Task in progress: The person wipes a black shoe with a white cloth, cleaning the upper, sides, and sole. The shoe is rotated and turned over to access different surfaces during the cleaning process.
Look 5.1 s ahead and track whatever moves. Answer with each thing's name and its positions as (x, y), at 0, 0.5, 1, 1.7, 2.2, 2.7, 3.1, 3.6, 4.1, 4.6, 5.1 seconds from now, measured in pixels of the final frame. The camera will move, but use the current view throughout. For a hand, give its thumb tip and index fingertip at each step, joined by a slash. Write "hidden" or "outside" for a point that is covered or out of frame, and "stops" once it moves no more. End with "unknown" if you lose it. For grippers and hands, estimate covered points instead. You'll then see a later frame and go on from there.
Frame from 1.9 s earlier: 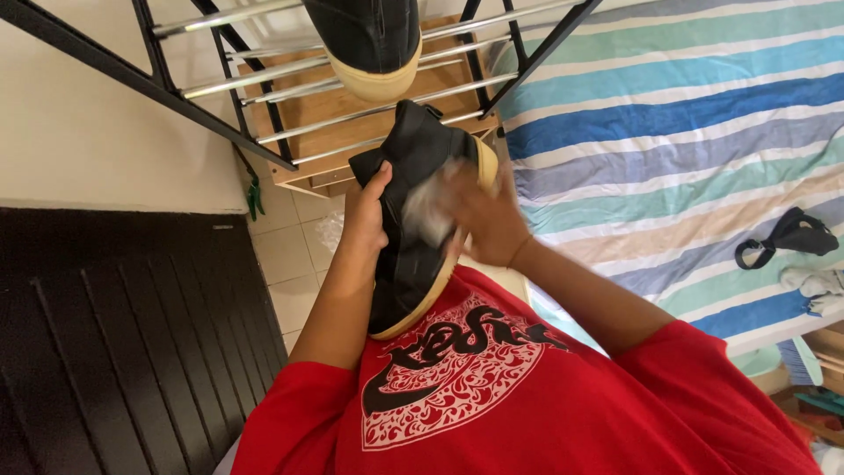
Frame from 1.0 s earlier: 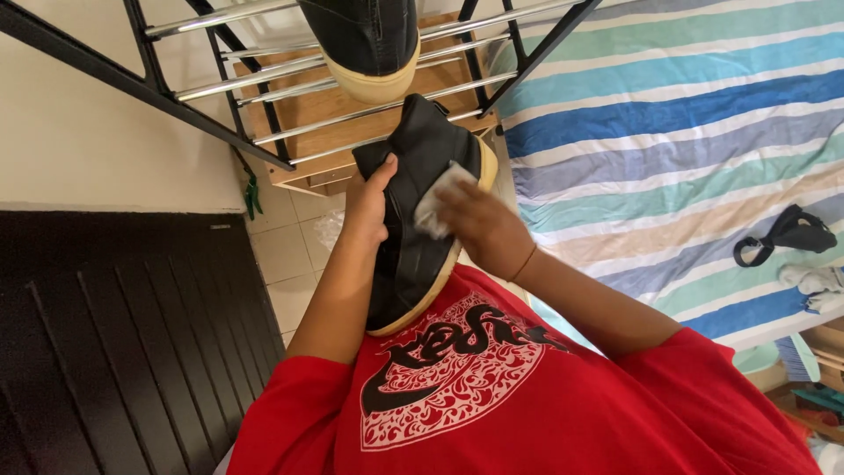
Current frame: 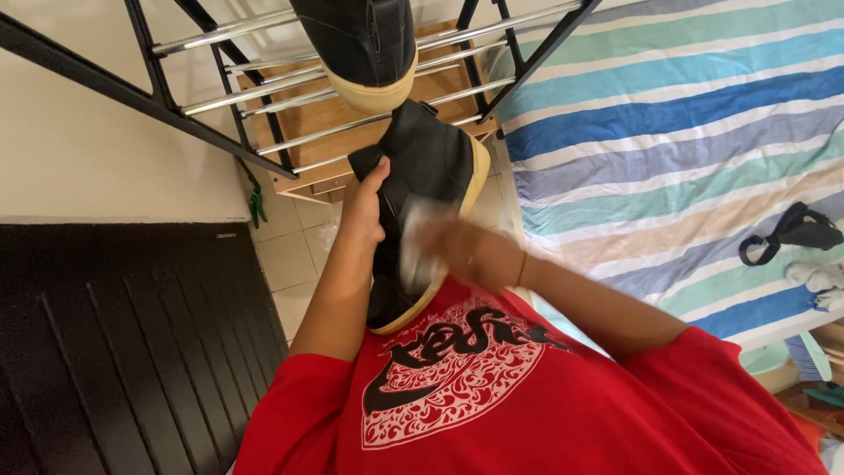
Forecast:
black high-top shoe with tan sole: (417, 214) (418, 221) (419, 219) (425, 228) (426, 228) (432, 231) (435, 236) (443, 242) stops
white cloth: (419, 244) (464, 169) (426, 223) (449, 161) (420, 196) (408, 165) (432, 153) (432, 140) (464, 163) (483, 205) (484, 219)
left hand: (392, 153)/(387, 156) (392, 157)/(389, 157) (393, 161)/(391, 161) (406, 172)/(401, 168) (400, 167)/(401, 164) (395, 164)/(409, 163) (391, 170)/(405, 170) (402, 178)/(419, 176) (424, 188)/(420, 181) (428, 191)/(425, 185) (427, 186)/(428, 185)
right hand: (439, 264)/(424, 262) (476, 192)/(467, 183) (449, 250)/(427, 240) (460, 180)/(458, 170) (427, 218)/(426, 214) (420, 180)/(412, 169) (443, 169)/(429, 162) (452, 145)/(431, 148) (485, 171)/(465, 173) (499, 215)/(484, 218) (496, 235)/(483, 233)

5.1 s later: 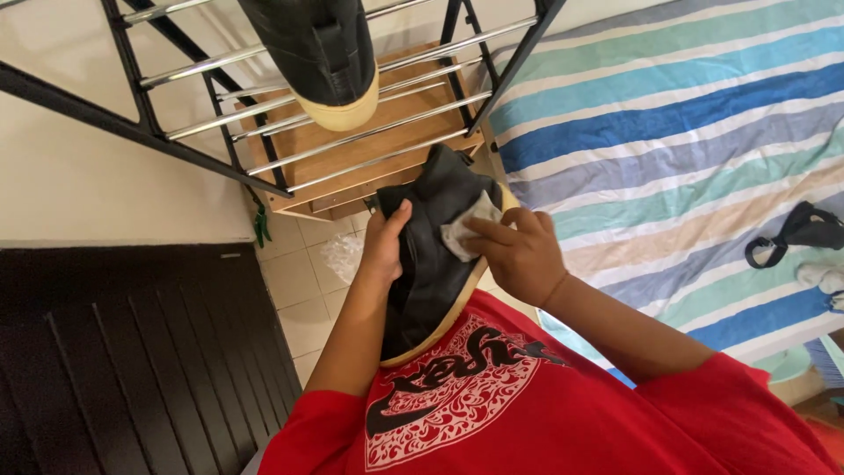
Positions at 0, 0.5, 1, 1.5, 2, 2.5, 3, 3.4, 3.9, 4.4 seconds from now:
black high-top shoe with tan sole: (433, 253) (433, 252) (434, 251) (435, 247) (421, 235) (416, 229) (419, 228) (417, 229) (418, 226) (425, 233)
white cloth: (468, 228) (438, 225) (421, 221) (463, 162) (435, 194) (407, 257) (409, 304) (414, 293) (418, 278) (424, 220)
left hand: (413, 199)/(416, 198) (406, 201)/(410, 192) (396, 203)/(407, 189) (427, 209)/(418, 194) (400, 178)/(393, 176) (396, 169)/(389, 168) (396, 173)/(391, 169) (390, 177)/(385, 174) (391, 176)/(388, 171) (400, 177)/(398, 170)
right hand: (481, 244)/(469, 243) (433, 287)/(429, 241) (427, 282)/(411, 236) (458, 220)/(454, 170) (428, 264)/(431, 233) (434, 317)/(408, 295) (436, 349)/(431, 340) (439, 341)/(425, 329) (436, 317)/(437, 310) (455, 246)/(431, 228)

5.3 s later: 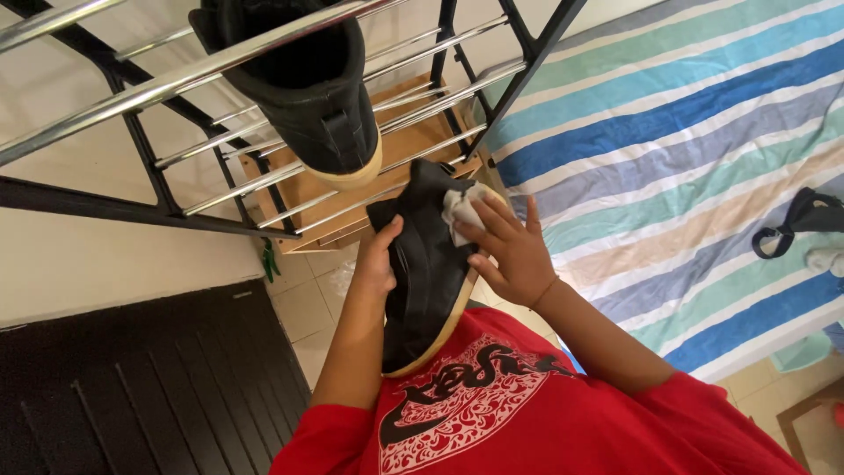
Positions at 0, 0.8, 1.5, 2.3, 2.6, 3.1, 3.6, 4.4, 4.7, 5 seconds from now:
black high-top shoe with tan sole: (430, 267) (429, 268) (426, 266) (440, 262) (443, 271) (444, 275) (440, 275) (449, 287) (443, 287) (440, 289)
white cloth: (467, 211) (436, 182) (424, 191) (440, 208) (441, 203) (444, 201) (422, 244) (412, 249) (421, 267) (423, 264)
left hand: (404, 214)/(401, 205) (407, 207)/(403, 197) (404, 211)/(396, 202) (416, 212)/(412, 207) (404, 216)/(410, 207) (400, 223)/(406, 215) (393, 229)/(400, 223) (393, 239)/(406, 237) (385, 238)/(403, 235) (382, 238)/(399, 231)
right hand: (464, 262)/(455, 225) (426, 235)/(418, 194) (416, 248)/(413, 195) (433, 250)/(434, 201) (436, 270)/(424, 226) (439, 263)/(427, 225) (430, 313)/(409, 272) (415, 309)/(397, 269) (429, 325)/(410, 285) (432, 322)/(410, 283)

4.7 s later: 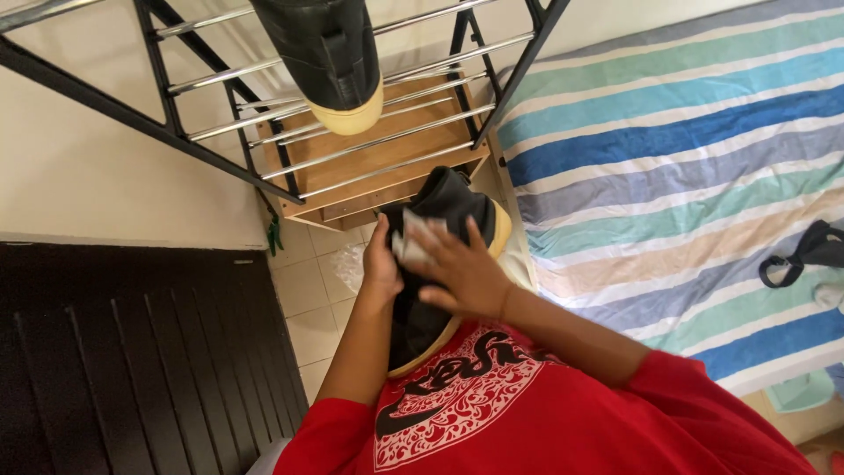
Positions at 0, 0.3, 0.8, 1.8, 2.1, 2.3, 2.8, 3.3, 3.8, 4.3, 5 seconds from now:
black high-top shoe with tan sole: (437, 268) (434, 270) (435, 257) (430, 248) (426, 238) (433, 239) (419, 229) (425, 239) (420, 235) (410, 229) (411, 229)
white cloth: (414, 240) (417, 237) (450, 199) (476, 172) (440, 237) (463, 189) (438, 203) (478, 152) hidden hidden hidden
left hand: (384, 213)/(403, 213) (381, 213)/(399, 210) (398, 194)/(414, 197) (418, 196)/(407, 192) (410, 184)/(402, 183) (416, 183)/(405, 178) (399, 174)/(391, 172) (421, 204)/(411, 191) (417, 207)/(398, 193) (419, 245)/(380, 207) (419, 233)/(387, 211)
right hand: (415, 298)/(402, 257) (418, 295)/(402, 255) (443, 257)/(430, 216) (466, 223)/(459, 185) (451, 293)/(445, 269) (466, 240)/(468, 221) (433, 268)/(431, 255) (458, 218)/(469, 171) (443, 209)/(452, 200) (441, 202)/(448, 194) (443, 199)/(449, 193)

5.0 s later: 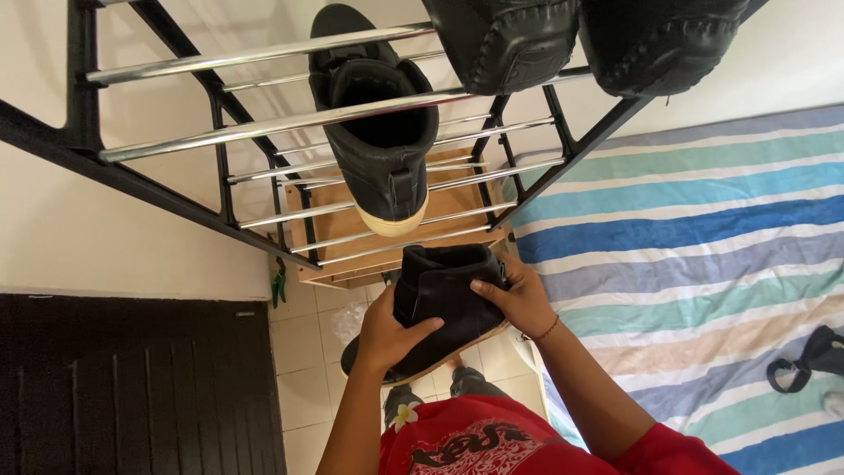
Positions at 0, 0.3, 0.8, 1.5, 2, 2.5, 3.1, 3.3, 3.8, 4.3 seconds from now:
black high-top shoe with tan sole: (433, 310) (435, 314) (428, 312) (422, 315) (429, 295) (436, 293) (435, 300) (434, 306) (451, 318) (447, 321)
white cloth: hidden hidden hidden hidden hidden hidden hidden hidden (492, 238) (508, 246)
left hand: (442, 317)/(410, 289) (448, 323)/(416, 293) (437, 324)/(409, 290) (421, 324)/(406, 279) (440, 301)/(418, 264) (441, 295)/(422, 264) (440, 299)/(422, 273) (436, 301)/(425, 280) (451, 315)/(443, 297) (445, 318)/(435, 303)
right hand: (467, 284)/(473, 278) (469, 288)/(476, 283) (465, 290)/(470, 282) (446, 286)/(451, 279) (460, 250)/(469, 243) (456, 254)/(463, 248) (458, 259)/(461, 243) (462, 262)/(466, 241) (473, 276)/(483, 245) (511, 269)/(515, 242)

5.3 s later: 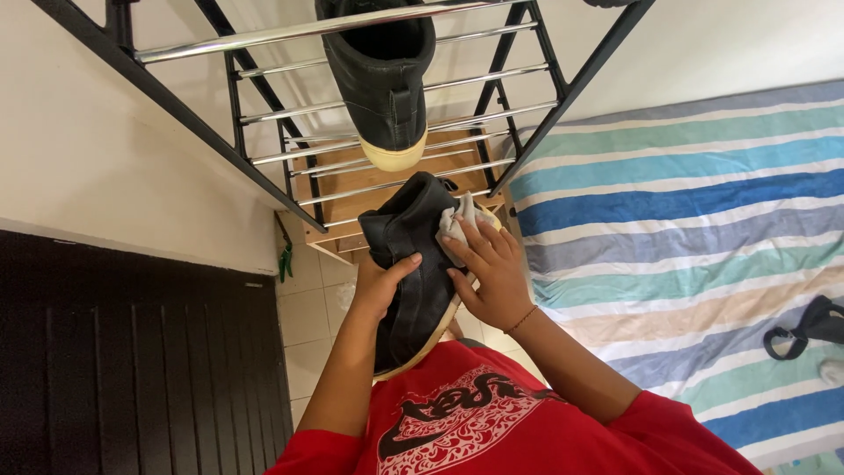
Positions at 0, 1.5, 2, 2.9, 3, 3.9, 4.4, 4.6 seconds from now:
black high-top shoe with tan sole: (422, 270) (428, 265) (424, 252) (426, 250) (425, 247) (435, 260) (436, 273) (437, 275)
white cloth: (462, 226) (417, 325) (419, 319) (415, 324) (440, 261) (442, 261) (467, 222) (449, 236)
left hand: (424, 257)/(412, 241) (427, 242)/(403, 233) (423, 231)/(404, 229) (428, 224)/(407, 224) (426, 219)/(404, 219) (432, 234)/(420, 230) (436, 242)/(424, 234) (431, 243)/(422, 236)
right hand: (449, 268)/(442, 240) (439, 383)/(417, 355) (432, 373)/(407, 342) (436, 359)/(421, 339) (456, 308)/(439, 289) (445, 307)/(443, 278) (467, 271)/(469, 242) (448, 301)/(432, 263)

